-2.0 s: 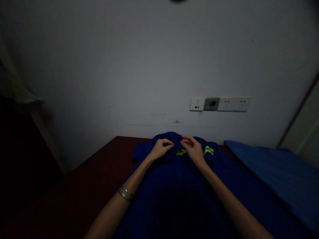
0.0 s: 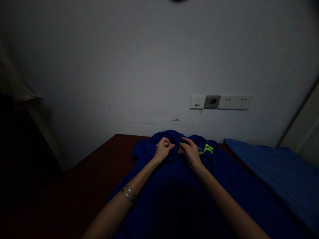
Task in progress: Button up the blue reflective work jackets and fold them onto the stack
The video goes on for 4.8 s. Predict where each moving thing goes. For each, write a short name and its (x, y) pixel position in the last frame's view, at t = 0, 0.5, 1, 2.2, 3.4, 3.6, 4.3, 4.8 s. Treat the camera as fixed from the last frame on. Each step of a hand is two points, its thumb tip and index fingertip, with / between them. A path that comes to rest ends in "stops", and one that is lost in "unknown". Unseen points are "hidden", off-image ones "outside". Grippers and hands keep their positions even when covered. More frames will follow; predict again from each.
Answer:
left hand: (175, 145)/(170, 144) (173, 144)/(169, 144) (171, 145)/(170, 144) (174, 143)/(169, 143) (172, 143)/(166, 138) stops
right hand: (179, 143)/(182, 138) (176, 146)/(179, 141) (175, 146)/(178, 141) (176, 149)/(173, 142) (175, 147)/(176, 141) (175, 146)/(177, 141) (174, 146)/(176, 142) (174, 144)/(174, 143)

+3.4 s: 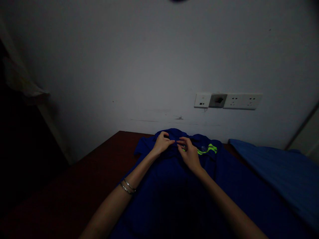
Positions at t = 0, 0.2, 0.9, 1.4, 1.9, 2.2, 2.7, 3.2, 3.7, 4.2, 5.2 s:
left hand: (175, 141)/(169, 136) (175, 140)/(169, 135) (177, 140)/(172, 137) (176, 142)/(171, 136) (175, 144)/(174, 138) (177, 143)/(180, 142) (179, 146)/(181, 142) (178, 140)/(175, 140) (176, 141)/(171, 137) (177, 141)/(172, 137) (177, 140)/(170, 138)
right hand: (178, 145)/(179, 139) (178, 144)/(180, 139) (177, 144)/(180, 140) (178, 142)/(177, 141) (179, 143)/(178, 144) (181, 144)/(179, 143) (181, 143)/(180, 144) (180, 144)/(178, 144) (179, 143)/(177, 144) (180, 146)/(177, 145) (179, 142)/(178, 142)

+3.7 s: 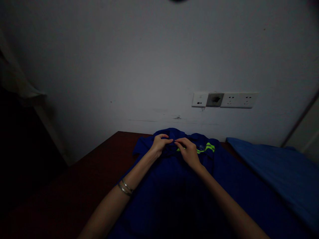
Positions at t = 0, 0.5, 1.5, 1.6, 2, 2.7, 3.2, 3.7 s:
left hand: (174, 140)/(169, 137) (175, 140)/(170, 137) (175, 139)/(168, 137) (175, 139)/(168, 138) (174, 140)/(167, 139) (176, 148)/(175, 145) (179, 152)/(182, 145) (175, 147)/(178, 147)
right hand: (177, 143)/(175, 143) (178, 145)/(174, 145) (176, 142)/(176, 141) (176, 142)/(176, 141) (176, 143)/(173, 141) (178, 150)/(178, 151) (178, 146)/(179, 147) (177, 146)/(179, 147)

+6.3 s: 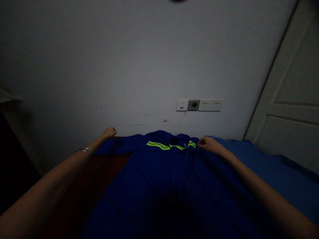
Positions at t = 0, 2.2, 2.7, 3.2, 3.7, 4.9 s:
dark blue work jacket with reflective stripes: (168, 179) (176, 178) (177, 177) (178, 173) (180, 169) (181, 169)
left hand: (117, 131)/(118, 133) (181, 153)/(180, 149) unknown
right hand: (199, 146)/(198, 147) (244, 154)/(234, 150) (221, 132)/(215, 126) (231, 137)/(230, 133) (238, 144)/(232, 140) (232, 133)/(228, 133)

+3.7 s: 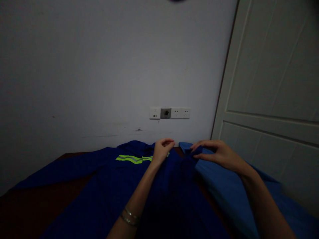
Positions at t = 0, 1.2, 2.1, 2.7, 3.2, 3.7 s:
left hand: (176, 143)/(175, 142) (188, 157)/(186, 155) (182, 145)/(180, 144) (178, 142)/(177, 143) (180, 143)/(180, 142) (181, 143)/(181, 142)
right hand: (195, 157)/(192, 152) (192, 144)/(191, 143) (186, 150)/(179, 143) (186, 148)/(183, 147) (184, 145)/(184, 145) (185, 146)/(185, 147)

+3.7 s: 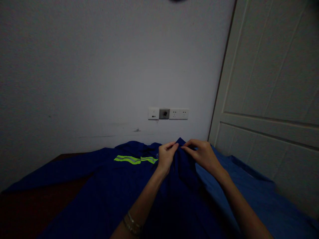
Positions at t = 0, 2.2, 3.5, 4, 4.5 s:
dark blue work jacket with reflective stripes: (140, 196) (142, 204) outside outside (130, 234)
left hand: (179, 144)/(179, 142) (70, 206)/(64, 215) outside unknown
right hand: (183, 147)/(183, 148) (212, 162)/(212, 164) outside outside outside

